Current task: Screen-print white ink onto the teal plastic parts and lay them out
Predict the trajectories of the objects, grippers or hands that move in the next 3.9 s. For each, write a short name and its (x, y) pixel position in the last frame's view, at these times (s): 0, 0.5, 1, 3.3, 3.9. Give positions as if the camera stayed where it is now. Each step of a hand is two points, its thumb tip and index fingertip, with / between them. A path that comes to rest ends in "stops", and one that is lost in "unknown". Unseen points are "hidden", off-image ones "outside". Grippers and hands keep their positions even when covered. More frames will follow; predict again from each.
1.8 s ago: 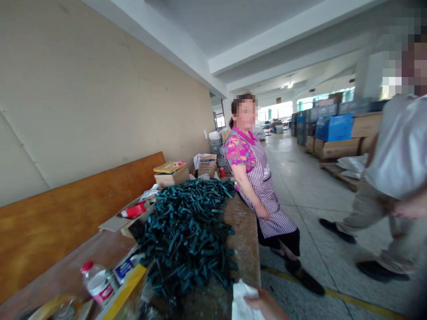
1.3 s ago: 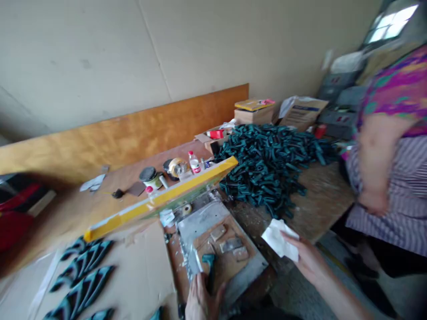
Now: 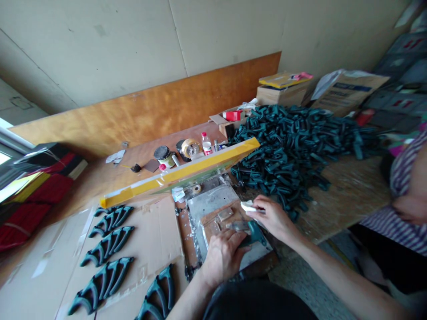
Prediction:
white wiping cloth: (250, 207) (259, 205) (275, 204) hidden hidden
teal plastic handle part: (254, 232) (256, 233) (271, 238) (244, 192) (234, 171)
left hand: (246, 246)/(245, 235) (251, 248)/(250, 235) (266, 252)/(264, 238) (248, 196)/(246, 196) (251, 175)/(245, 174)
right hand: (248, 212)/(254, 216) (254, 207)/(256, 211) (267, 202)/(270, 207) unknown

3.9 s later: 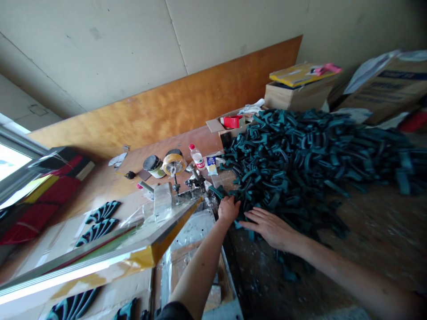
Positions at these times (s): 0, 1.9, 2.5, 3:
screen-printing frame with yellow tape: (113, 247) (189, 275) (191, 270) (192, 271)
clear squeegee: (162, 201) (180, 239) (176, 291) (179, 315)
left hand: (238, 202)/(234, 198) (139, 314)/(141, 287) (142, 309)/(147, 287) (141, 310)/(146, 289)
right hand: (257, 231)/(243, 225) (190, 238)/(183, 221) (192, 283)/(188, 290) (188, 301)/(181, 302)

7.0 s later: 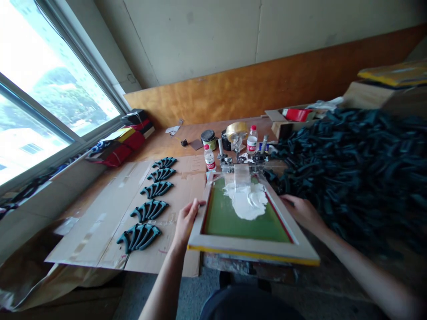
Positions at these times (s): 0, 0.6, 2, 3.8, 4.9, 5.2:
screen-printing frame with yellow tape: (246, 213) (243, 220) (247, 156) (244, 219) (244, 220) (251, 177)
clear squeegee: (242, 176) (249, 201) hidden (244, 182) (241, 183) (240, 161)
teal plastic handle part: hidden hidden (246, 215) (187, 219) stops
left hand: (197, 200)/(205, 200) (210, 222)/(208, 215) (199, 173)/(207, 174) (202, 216)/(206, 212) (205, 216)/(204, 209) (189, 174)/(200, 175)

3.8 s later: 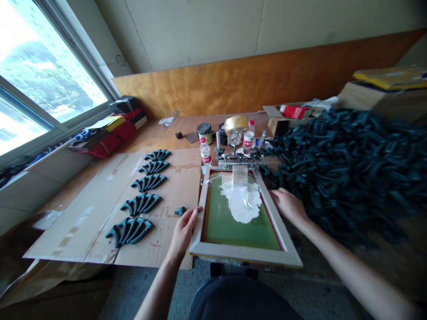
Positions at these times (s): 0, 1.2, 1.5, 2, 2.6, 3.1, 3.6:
screen-printing frame with yellow tape: (239, 213) (239, 215) (249, 172) (229, 148) (229, 148) (250, 148) hidden
clear squeegee: (240, 177) (240, 178) (240, 155) hidden hidden hidden (240, 184)
teal plastic handle part: hidden hidden (240, 210) (214, 218) (172, 218) (173, 219) (175, 220)
left hand: (198, 211)/(202, 207) (201, 211)/(199, 203) (186, 168)/(198, 169) (224, 218)/(231, 225) (177, 221)/(174, 230) (179, 154)/(197, 154) unknown
right hand: (267, 194)/(264, 193) (239, 182)/(236, 168) (260, 185)/(264, 186) (231, 222)/(230, 222) (274, 211)/(272, 209) (252, 214)/(239, 208) (248, 185)/(246, 172)

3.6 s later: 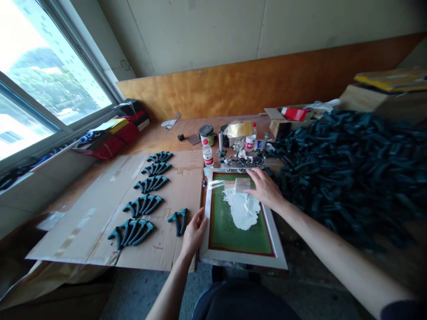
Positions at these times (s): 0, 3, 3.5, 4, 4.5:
screen-printing frame with yellow tape: hidden (225, 152) (242, 152) (239, 215) (239, 213)
clear squeegee: (243, 186) hidden hidden (241, 184) (250, 220)
right hand: (250, 187)/(249, 174) (329, 198)/(318, 187) (253, 220)/(242, 211) (260, 188)/(261, 174) (257, 218)/(253, 223)

